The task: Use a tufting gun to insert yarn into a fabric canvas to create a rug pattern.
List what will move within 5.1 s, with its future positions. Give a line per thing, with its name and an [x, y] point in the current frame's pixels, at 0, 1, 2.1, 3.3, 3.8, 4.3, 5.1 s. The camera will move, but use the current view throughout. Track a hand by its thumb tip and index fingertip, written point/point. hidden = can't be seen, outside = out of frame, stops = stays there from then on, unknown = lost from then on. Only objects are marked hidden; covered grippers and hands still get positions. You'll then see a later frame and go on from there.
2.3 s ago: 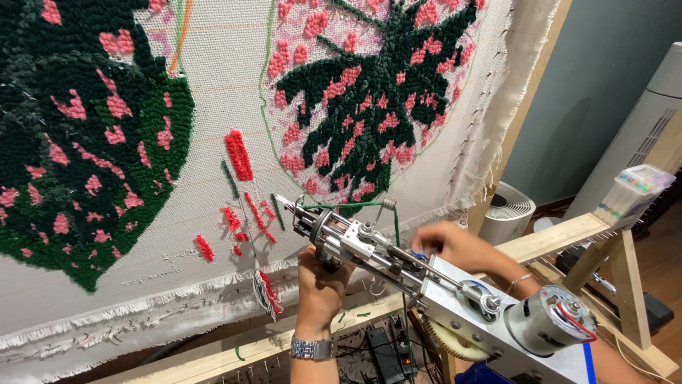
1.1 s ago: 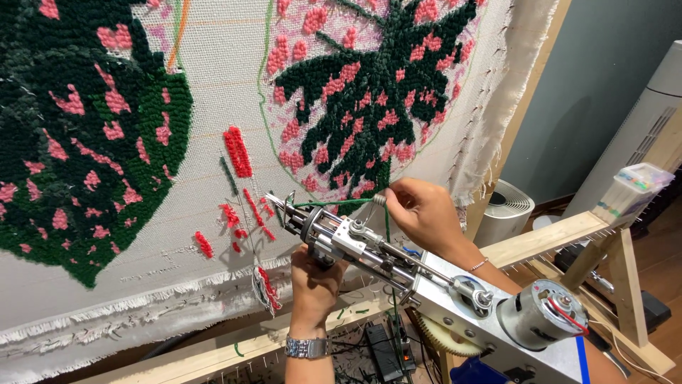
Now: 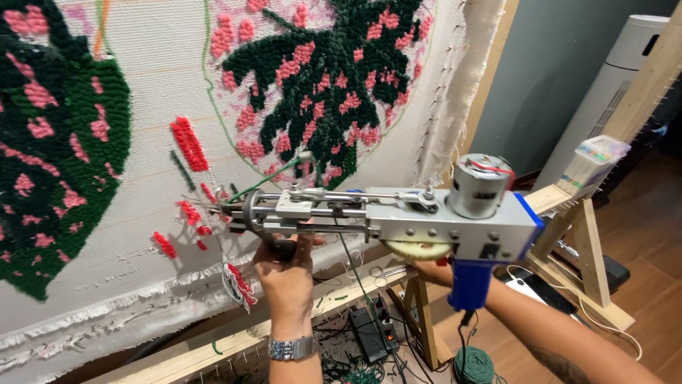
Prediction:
silver and blue tufting gun: [410, 222] [390, 209] [543, 189] [579, 202] [573, 197] [539, 200] [524, 204]
left hand: [305, 236]/[296, 236] [290, 235]/[282, 235] [443, 220]/[432, 204] [470, 235]/[463, 209] [456, 230]/[471, 228] [440, 224]/[444, 230] [427, 221]/[432, 232]
right hand: [437, 243]/[431, 236] [469, 235]/[466, 232] [590, 240]/[555, 244] [632, 256]/[581, 252] [627, 252]/[579, 244] [583, 260]/[568, 253] [572, 264]/[546, 244]

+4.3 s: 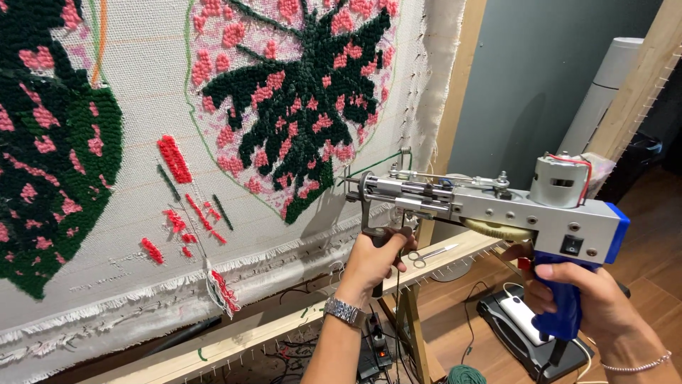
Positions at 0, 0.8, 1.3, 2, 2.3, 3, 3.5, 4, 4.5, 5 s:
silver and blue tufting gun: [499, 211] [481, 214] [454, 222] [454, 227] [452, 227] [463, 217] [496, 221] [518, 223] [511, 226] [538, 218]
left hand: [405, 233]/[411, 239] [395, 230]/[402, 242] [375, 217]/[377, 225] [370, 217]/[371, 219] [369, 217]/[369, 219] [369, 207]/[373, 212] [396, 227]/[399, 208] [408, 232]/[420, 236] [409, 237]/[419, 222] [427, 240]/[441, 241]
right hand: [544, 269]/[534, 263] [521, 270]/[503, 252] [485, 286]/[474, 278] [478, 292]/[479, 294] [477, 292]/[472, 291] [487, 284]/[481, 283] [533, 296]/[523, 280] [558, 301]/[540, 282] [556, 300]/[545, 289] [589, 298]/[557, 278]

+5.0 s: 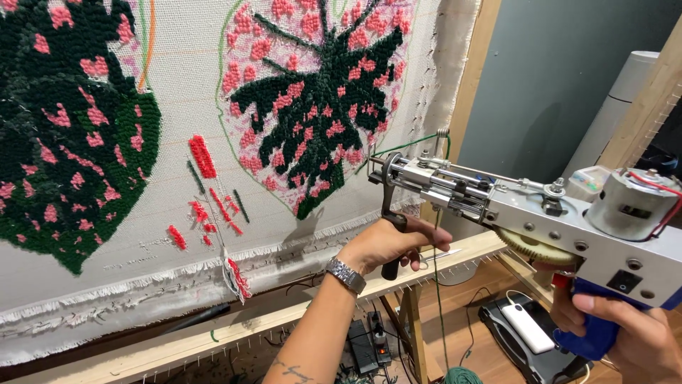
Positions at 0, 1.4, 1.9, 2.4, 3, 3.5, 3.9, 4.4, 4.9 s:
silver and blue tufting gun: [538, 222] [533, 218] [462, 144] [442, 174] [439, 193] [432, 191] [456, 206] [497, 222] [479, 227]
small green yarn ball: hidden hidden hidden outside [460, 307] [450, 293] stops
left hand: [433, 236]/[446, 238] [411, 221]/[428, 226] [346, 184]/[361, 184] [346, 204]/[361, 208] [337, 213]/[352, 215] [336, 213]/[350, 215] [360, 224]/[370, 220] [407, 229]/[409, 227] [405, 235]/[402, 236]
right hand: [583, 299]/[555, 280] [592, 290]/[513, 255] [506, 341]/[521, 356] [613, 99]/[587, 104] [547, 84]/[534, 119] [498, 248]/[506, 244] [508, 258]/[479, 243] [527, 275]/[515, 267] [508, 282]/[497, 280]

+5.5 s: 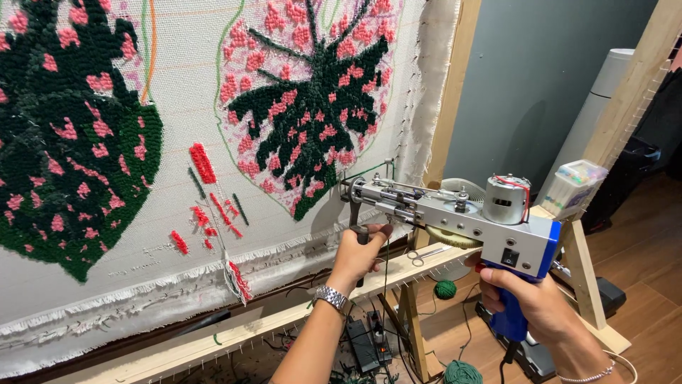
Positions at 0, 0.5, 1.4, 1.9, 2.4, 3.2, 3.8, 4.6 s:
silver and blue tufting gun: [456, 220] [433, 225] [437, 222] [439, 216] [455, 209] [491, 214] [487, 213] [474, 221]
left hand: [389, 229]/[386, 233] [382, 221]/[377, 221] [384, 217]/[381, 215] [368, 220]/[375, 206] [380, 215]/[381, 202] [405, 223]/[410, 224] [400, 227]/[404, 227] [384, 232]/[391, 230]
right hand: [484, 273]/[471, 267] [456, 281]/[451, 271] [457, 278]/[451, 272] [460, 274]/[457, 269] [477, 269]/[474, 263] [523, 276]/[518, 266] [525, 277]/[508, 265] [513, 278]/[497, 268]

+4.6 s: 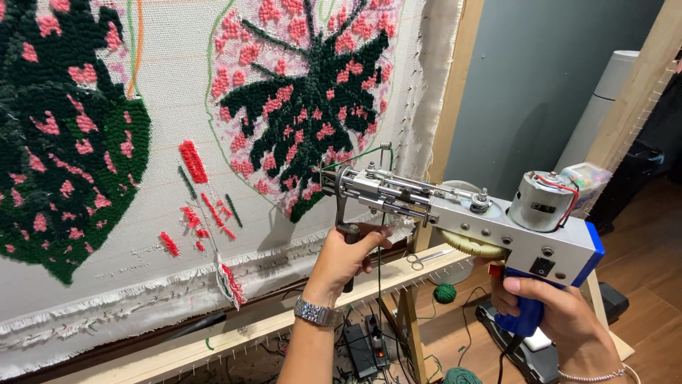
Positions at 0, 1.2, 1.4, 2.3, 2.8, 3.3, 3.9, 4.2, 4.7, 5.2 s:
silver and blue tufting gun: [474, 224] [472, 220] [473, 219] [471, 218] [477, 220] [497, 230] [504, 235] [506, 232] [492, 219] [493, 223]
left hand: [381, 234]/[389, 232] [381, 231]/[387, 230] [380, 232]/[388, 231] [381, 231]/[387, 232] [385, 231]/[389, 233] [294, 203]/[314, 186] [295, 203]/[312, 196] [295, 200]/[329, 191] [399, 243]/[388, 220] [402, 247]/[405, 238]
right hand: [513, 282]/[497, 272] [509, 279]/[493, 273] [510, 279]/[496, 272] [510, 279]/[488, 267] [516, 279]/[492, 270] [544, 281]/[509, 264] [551, 284]/[510, 264] [552, 279]/[509, 258] [541, 275]/[494, 269] [540, 277]/[501, 269]

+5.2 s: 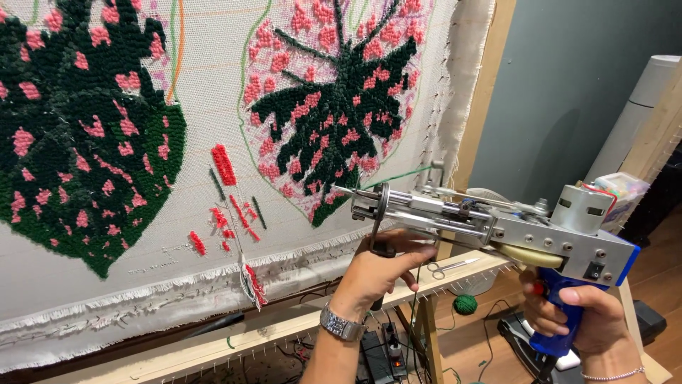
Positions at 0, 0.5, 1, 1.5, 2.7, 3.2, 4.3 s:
silver and blue tufting gun: [524, 235] [539, 232] [534, 227] [541, 226] [509, 224] [505, 223] [474, 229]
left hand: [428, 255]/[431, 246] [427, 266]/[426, 221] [421, 267]/[441, 265] [430, 243]/[435, 240] [423, 241]/[417, 243] [422, 238]/[415, 244] [407, 232]/[405, 234]
right hand: [574, 293]/[530, 283] [592, 295]/[538, 278] [590, 291]/[536, 275] [593, 291]/[554, 269] [551, 284]/[534, 271] [544, 286]/[524, 275] [501, 299]/[491, 280]

